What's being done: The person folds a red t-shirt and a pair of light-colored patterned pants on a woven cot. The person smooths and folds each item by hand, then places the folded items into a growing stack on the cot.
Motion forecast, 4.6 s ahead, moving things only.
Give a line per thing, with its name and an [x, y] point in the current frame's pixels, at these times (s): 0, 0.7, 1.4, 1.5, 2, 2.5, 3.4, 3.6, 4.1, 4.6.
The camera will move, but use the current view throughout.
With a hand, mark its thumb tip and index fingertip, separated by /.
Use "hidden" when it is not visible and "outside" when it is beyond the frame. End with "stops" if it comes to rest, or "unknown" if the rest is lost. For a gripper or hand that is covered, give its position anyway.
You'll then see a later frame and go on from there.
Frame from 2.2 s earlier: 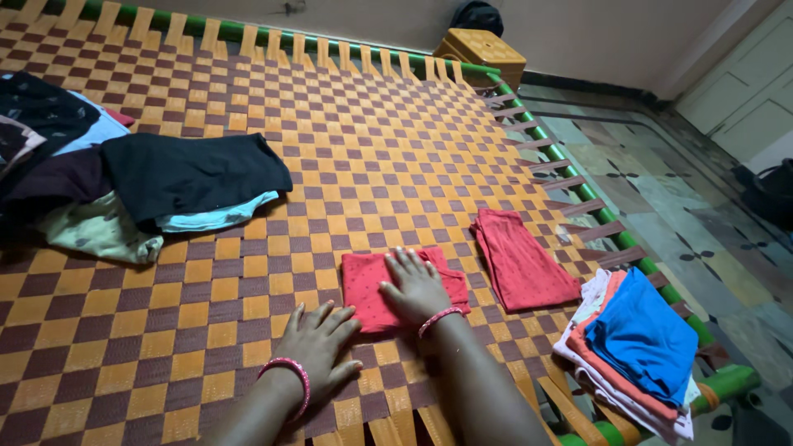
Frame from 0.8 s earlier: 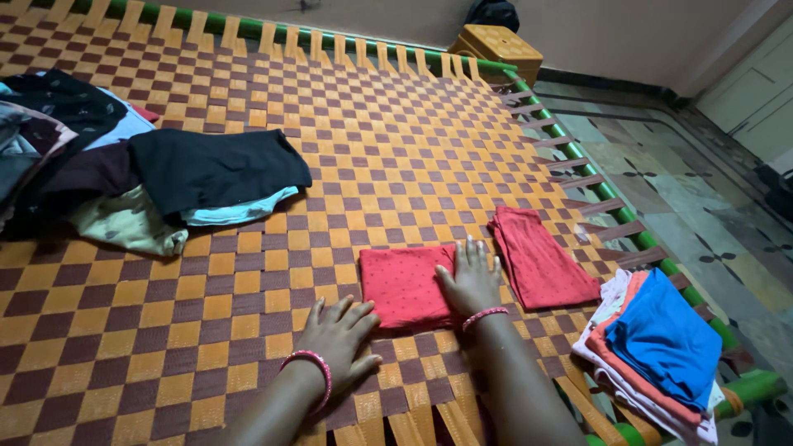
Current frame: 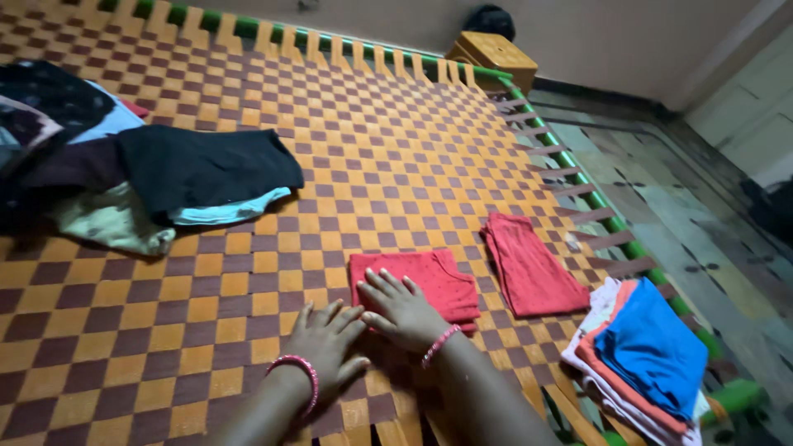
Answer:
red dotted t-shirt: [414, 289] [413, 284] [382, 295] [393, 299] [338, 306] [294, 288] [291, 289] [291, 288] [295, 287] [297, 295]
red dotted pants: [530, 269] [530, 269] [530, 269] [530, 269] [530, 269] [535, 263] [419, 286] [423, 291] [429, 291] [438, 293]
left hand: [367, 360]/[364, 313] [362, 346]/[352, 335] [330, 306]/[266, 253] [267, 266]/[279, 273] [308, 307]/[305, 277] [272, 287]/[279, 272] [268, 289]/[270, 278] [268, 290]/[270, 281] [271, 289]/[273, 280] [283, 286]/[286, 280]
right hand: [365, 319]/[363, 283] [405, 344]/[387, 283] [402, 299]/[394, 253] [420, 287]/[406, 247] [412, 270]/[415, 251] [502, 274]/[503, 256] [451, 306]/[438, 306] [443, 319]/[430, 302] [424, 334]/[407, 306] [476, 259]/[472, 246]

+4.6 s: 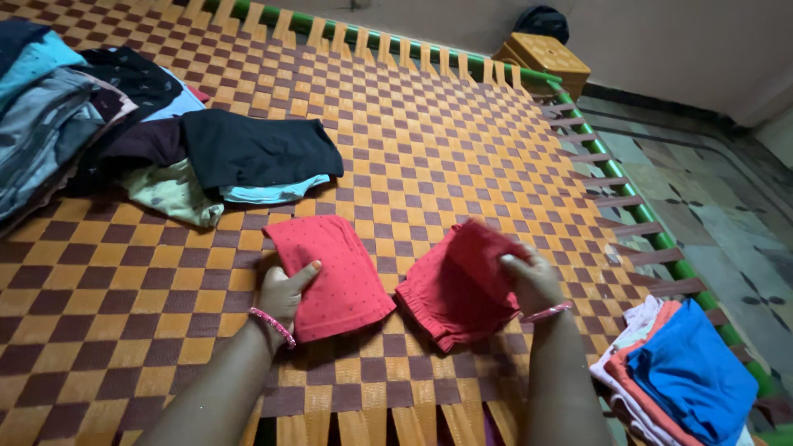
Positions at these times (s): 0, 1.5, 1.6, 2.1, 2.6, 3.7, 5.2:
red dotted t-shirt: [328, 276] [425, 279] [428, 279] [416, 272] [348, 176] [431, 291] hidden
red dotted pants: [463, 285] [495, 275] [494, 275] [470, 281] [446, 278] [498, 278] [429, 281]
left hand: [316, 265]/[319, 261] [438, 306]/[451, 279] [439, 324]/[454, 286] [455, 301]/[461, 268] [351, 198]/[347, 182] [446, 261]/[439, 257] [434, 306]/[414, 255]
right hand: [505, 260]/[501, 247] [599, 264]/[600, 249] [595, 263]/[594, 248] [540, 274]/[592, 267] [564, 276]/[575, 264] [565, 250]/[582, 218] [458, 269]/[469, 241]

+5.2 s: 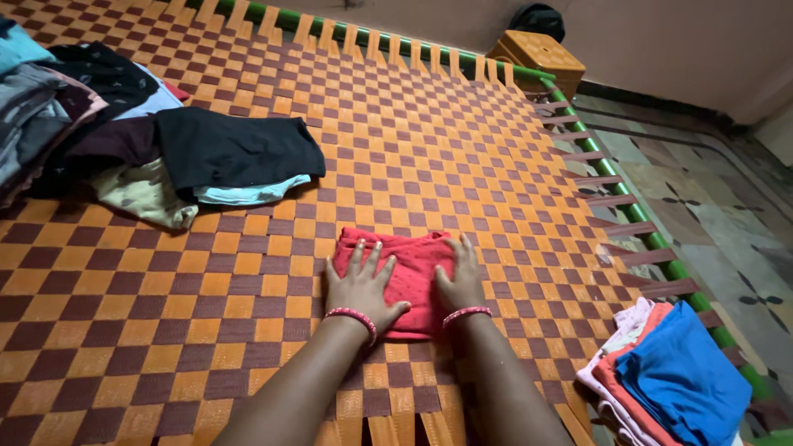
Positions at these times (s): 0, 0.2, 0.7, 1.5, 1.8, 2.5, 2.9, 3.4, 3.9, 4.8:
red dotted pants: [406, 280] [406, 277] [487, 276] [592, 253] [611, 269] [604, 314] stops
pale green heart-patterned pants: [143, 196] [143, 196] [143, 196] [143, 196] [143, 196] [143, 196] [143, 196] [183, 223] [336, 306] [393, 299]
black and light blue folded clothes: [239, 155] [239, 155] [239, 155] [239, 155] [239, 155] [239, 155] [239, 155] [274, 168] [318, 205] [278, 210]
left hand: [410, 305]/[391, 254] [412, 305]/[391, 254] [369, 281]/[348, 242] [366, 282]/[347, 249] [369, 281]/[350, 247] [371, 285]/[352, 246] [240, 250]/[217, 225] [293, 225]/[271, 236] [309, 272]/[292, 246] [225, 227]/[233, 231]
right hand: [439, 267]/[450, 239] [437, 275]/[460, 235] [517, 275]/[545, 236] [522, 294]/[520, 265] [530, 301]/[526, 277] [380, 300]/[398, 262] [386, 303]/[402, 266] [386, 294]/[402, 257] [392, 291]/[402, 256] [451, 280]/[448, 271]

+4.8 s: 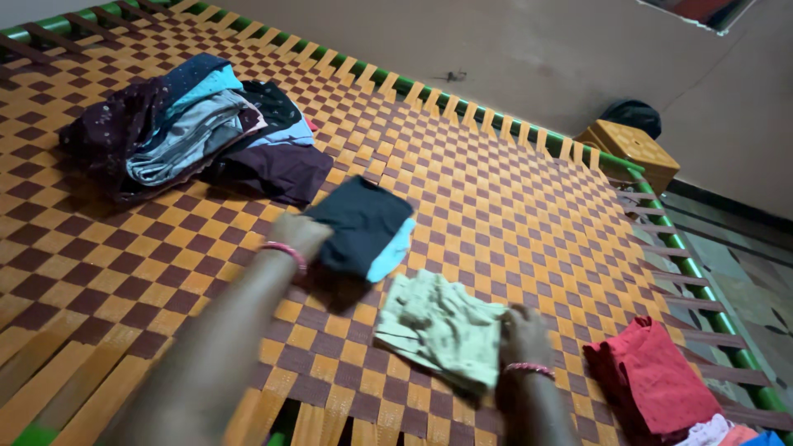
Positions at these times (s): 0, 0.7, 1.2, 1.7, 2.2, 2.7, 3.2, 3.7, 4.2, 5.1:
pale green heart-patterned pants: [444, 330] [447, 324] [458, 327] [460, 327] [459, 330] [461, 326] [517, 336] [529, 342] [530, 340] [455, 349]
black and light blue folded clothes: [362, 228] [206, 232] [202, 238] stops
left hand: [318, 233]/[322, 238] [222, 250]/[224, 237] [421, 309]/[410, 286] [417, 307]/[407, 302] [420, 292]/[416, 291] [456, 312]/[457, 304] [451, 358]/[449, 327] [456, 364]/[478, 350] [425, 290]/[424, 281] [312, 290]/[299, 276]
right hand: [502, 329]/[500, 320] [427, 333]/[444, 296] [434, 333]/[440, 309] [431, 332]/[430, 302] [463, 313]/[464, 302] [452, 320]/[459, 291] [607, 318]/[630, 303] [652, 328]/[667, 314] [675, 334]/[685, 323] [611, 351]/[611, 351]

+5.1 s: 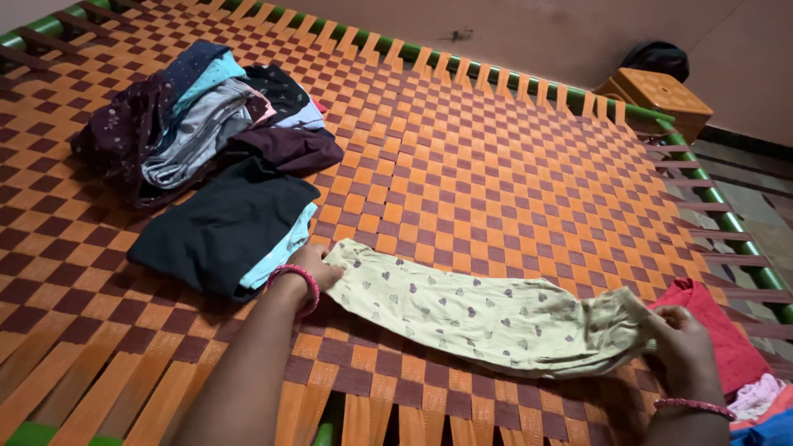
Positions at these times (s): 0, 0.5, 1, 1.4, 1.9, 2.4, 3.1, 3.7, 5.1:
pale green heart-patterned pants: [486, 320] [471, 314] [458, 310] [462, 309] [467, 304] [487, 284] [492, 281] [499, 279] [494, 291]
left hand: [341, 271]/[328, 258] [318, 277]/[306, 267] [335, 263]/[314, 230] [408, 347]/[410, 305] [327, 257]/[336, 250] [334, 252]/[310, 227] [323, 238]/[323, 226] [305, 257]/[314, 226] [319, 284]/[326, 244]
right hand: [649, 315]/[650, 314] [630, 327]/[624, 330] [638, 326]/[637, 338] [676, 314]/[669, 299] [682, 316]/[672, 307] [641, 322]/[642, 308] [661, 311]/[658, 309] [655, 329]/[666, 319] [623, 332]/[653, 324]

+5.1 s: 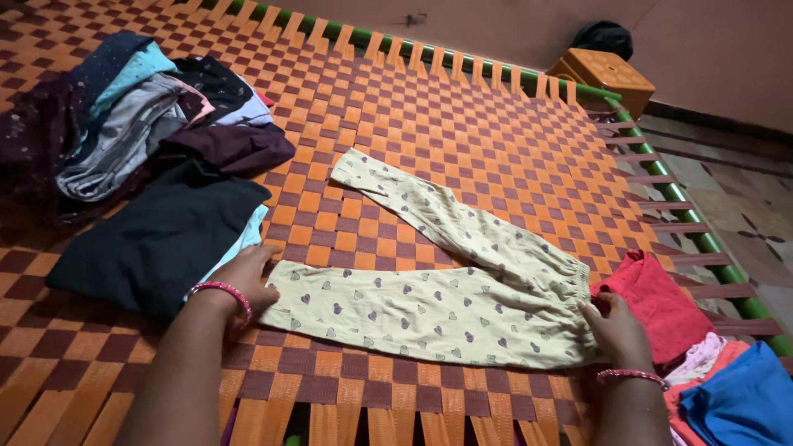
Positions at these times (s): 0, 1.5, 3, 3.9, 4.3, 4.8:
left hand: [274, 295]/[278, 250] [419, 340]/[415, 291] [417, 343]/[412, 292] [380, 326]/[353, 273] [416, 342]/[408, 292] [418, 345]/[407, 289]
right hand: [580, 307]/[606, 296] [427, 330]/[420, 292] [423, 336]/[420, 293] [446, 302]/[463, 267] [430, 327]/[429, 285] [517, 326]/[525, 291]

